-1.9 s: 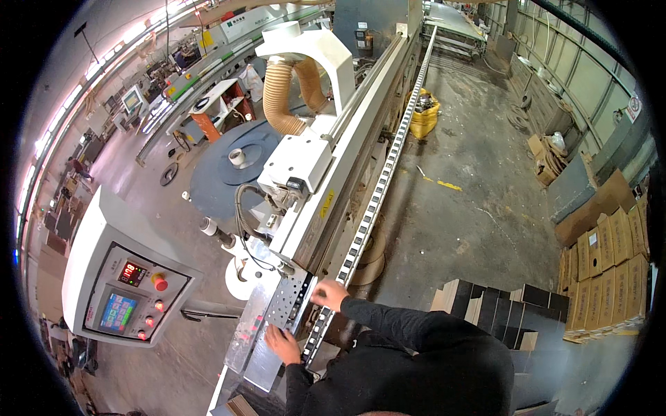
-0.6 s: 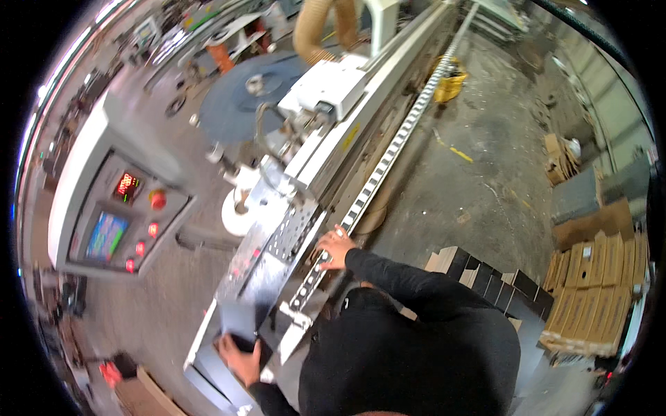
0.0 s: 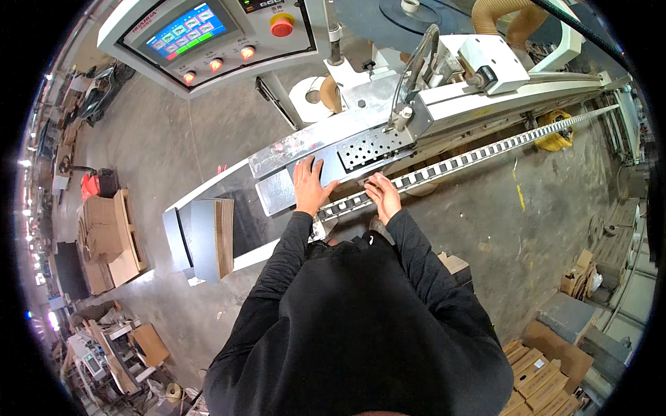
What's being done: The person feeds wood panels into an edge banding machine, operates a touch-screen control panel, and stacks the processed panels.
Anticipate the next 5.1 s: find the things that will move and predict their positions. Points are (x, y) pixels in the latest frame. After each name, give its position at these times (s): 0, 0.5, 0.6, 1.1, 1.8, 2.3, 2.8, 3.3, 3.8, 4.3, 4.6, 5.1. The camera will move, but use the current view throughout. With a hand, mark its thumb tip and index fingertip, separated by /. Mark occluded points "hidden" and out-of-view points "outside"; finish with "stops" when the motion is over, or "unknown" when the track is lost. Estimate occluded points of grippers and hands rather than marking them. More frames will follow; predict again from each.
dark grey wood panel: (343, 166) (330, 167) (330, 167) (354, 159) hidden hidden hidden hidden hidden hidden hidden hidden
dark grey wood panel: (204, 239) (204, 239) (204, 239) (204, 239) (204, 239) (201, 222) (237, 211) (337, 172) (328, 168) (342, 162) (364, 158) (391, 158)
left hand: (335, 182)/(321, 161) (302, 197)/(291, 178) (303, 196)/(292, 178) (333, 184)/(319, 163) (323, 180)/(318, 166) (215, 239)/(193, 236) (239, 229)/(216, 208) (342, 189)/(334, 163) (306, 196)/(296, 175) (309, 193)/(300, 173) (320, 188)/(309, 169) (361, 172)/(342, 159)
right hand: (380, 178)/(375, 175) (381, 169)/(367, 168) (386, 167)/(368, 167) (420, 154)/(397, 157) (380, 186)/(390, 172) (372, 187)/(381, 175) (376, 188)/(385, 175) (374, 181)/(381, 168) (375, 164)/(369, 163) (397, 164)/(376, 166) (411, 158)/(387, 161) (450, 145)/(423, 147)

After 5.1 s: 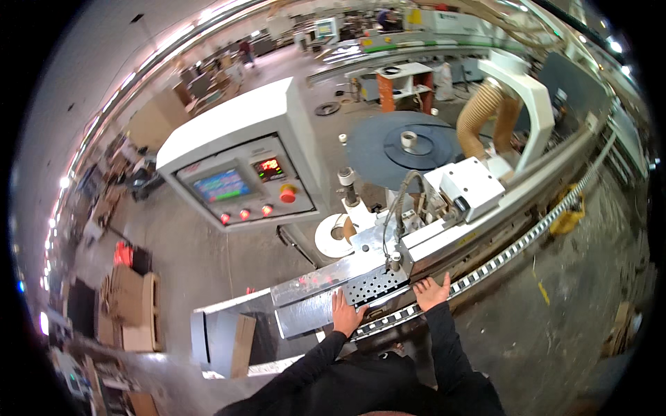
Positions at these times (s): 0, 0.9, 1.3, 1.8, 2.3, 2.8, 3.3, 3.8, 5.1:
dark grey wood panel: (224, 343) (226, 336) (234, 339) (263, 321) (347, 300) (333, 306) (347, 298) (354, 301) hidden
left hand: (368, 306)/(352, 295) (239, 329)/(214, 320) (247, 351)/(218, 341) (263, 343)/(245, 319) (337, 319)/(327, 298) (320, 326)/(312, 308) (324, 322)/(317, 305) (345, 312)/(336, 296) (241, 338)/(218, 324)
right hand: (448, 272)/(426, 278) (382, 329)/(396, 311) (381, 329)/(394, 312) (371, 330)/(383, 315) (369, 315)/(378, 307) (377, 306)/(378, 302) (383, 303)/(384, 298) (410, 290)/(407, 288) (391, 308)/(401, 299)

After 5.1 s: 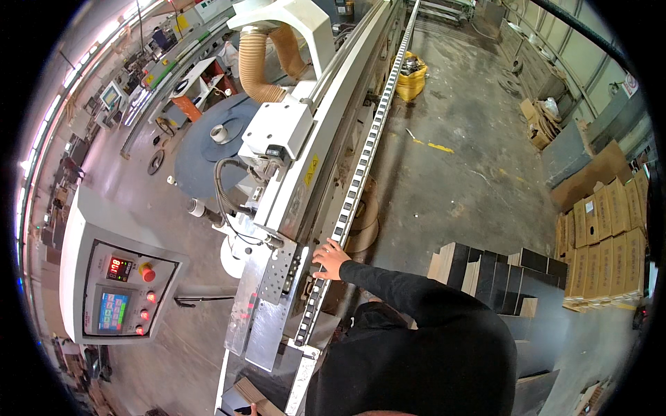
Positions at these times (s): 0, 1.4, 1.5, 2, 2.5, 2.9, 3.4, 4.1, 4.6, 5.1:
dark grey wood panel: (236, 401) (272, 309) (270, 308) (264, 313) (271, 297) (294, 276) hidden hidden hidden hidden
dark grey wood panel: hidden (240, 403) (240, 403) (240, 403) (240, 403) (240, 403) (240, 403) (240, 403) (239, 398) (252, 374)
left hand: (254, 402)/(232, 409) (287, 313)/(263, 307) (284, 324)/(261, 319) (279, 343)/(262, 338) (283, 327)/(270, 320) (289, 302)/(275, 302) (277, 318)/(266, 316) (253, 409)/(246, 414) (261, 407)/(241, 412) (285, 367)/(255, 354)
right hand: (314, 276)/(316, 262) (291, 288)/(289, 290) (292, 288)/(290, 292) (301, 279)/(297, 288) (313, 249)/(301, 271) (323, 215)/(309, 240) (311, 284)/(313, 266) (311, 288)/(311, 273) (311, 285)/(313, 270) (311, 277)/(312, 263)

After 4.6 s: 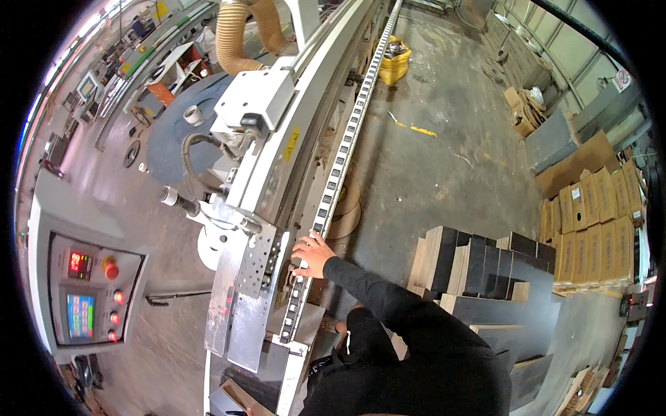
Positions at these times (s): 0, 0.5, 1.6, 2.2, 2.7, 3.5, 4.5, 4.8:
dark grey wood panel: (225, 404) (235, 380) (235, 314) (244, 287) (269, 263) hidden hidden hidden
dark grey wood panel: hidden (229, 411) (229, 411) (229, 411) (230, 409) (232, 407) (256, 334) (253, 301)
left hand: (249, 408)/(230, 414) (271, 366)/(238, 353) (264, 336)/(243, 327) (266, 324)/(245, 318) (276, 287)/(255, 289) (250, 402)/outside (277, 349)/(245, 340) (275, 316)/(245, 308)
right hand: (294, 273)/(295, 256) (294, 264)/(294, 249) (278, 270)/(282, 272) (280, 246)/(283, 262) (296, 190)/(294, 217) (304, 278)/(301, 252) (295, 271)/(295, 245) (274, 286)/(275, 286)

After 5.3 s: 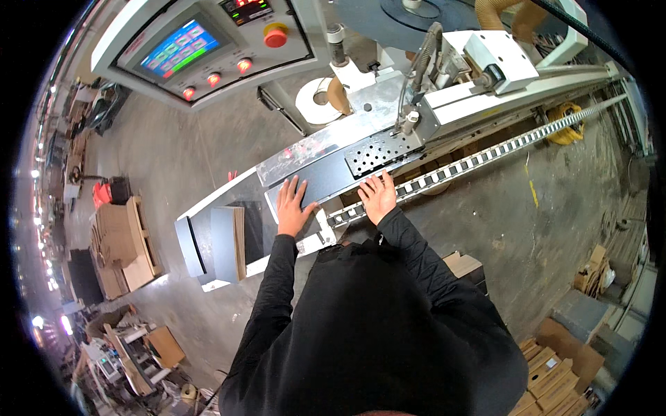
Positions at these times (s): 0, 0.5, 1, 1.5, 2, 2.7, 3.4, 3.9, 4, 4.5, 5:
dark grey wood panel: (331, 177) (373, 163) (420, 168) hidden hidden hidden hidden hidden hidden hidden hidden
dark grey wood panel: (224, 243) (224, 243) (224, 243) (224, 243) (222, 234) (365, 190) (366, 171) (389, 175) (389, 174) (437, 177) hidden
left hand: (318, 202)/(306, 180) (326, 195)/(320, 178) (360, 175)/(348, 161) (313, 185)/(300, 174) (236, 243)/(207, 239) (338, 199)/(328, 176) (305, 205)/(298, 185) (324, 194)/(317, 177) (326, 193)/(318, 176) (356, 176)/(343, 169) (299, 194)/(284, 184)
right hand: (380, 176)/(372, 175) (408, 161)/(382, 168) (439, 147)/(417, 149) (385, 182)/(392, 174) (382, 189)/(391, 177) (384, 177)/(392, 174) (378, 172)/(369, 172) (405, 155)/(386, 158) (406, 152)/(388, 158) (436, 145)/(418, 145) (383, 195)/(390, 181)

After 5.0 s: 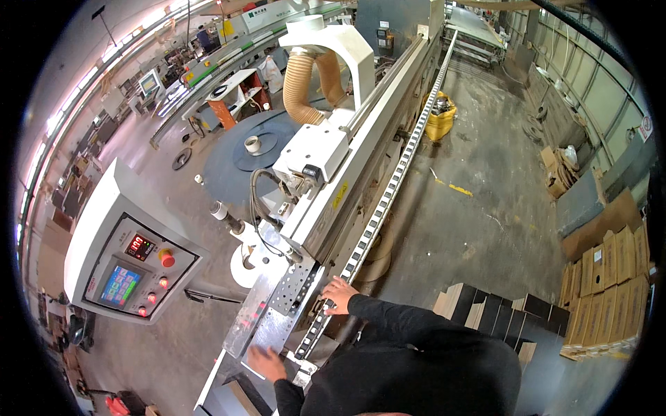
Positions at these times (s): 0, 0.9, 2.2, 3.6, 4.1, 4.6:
dark grey wood panel: (223, 400) (226, 403) (234, 333) (286, 292) hidden hidden
left hand: (267, 350)/(252, 349) (242, 409)/(215, 413) (277, 355)/(260, 345) (304, 305)/(287, 305) (250, 373)/(230, 377) (244, 402)/(221, 408)
right hand: (324, 312)/(323, 299) (323, 312)/(320, 298) (310, 296)/(308, 301) (340, 248)/(333, 246) (332, 312)/(327, 291) (333, 312)/(328, 290)

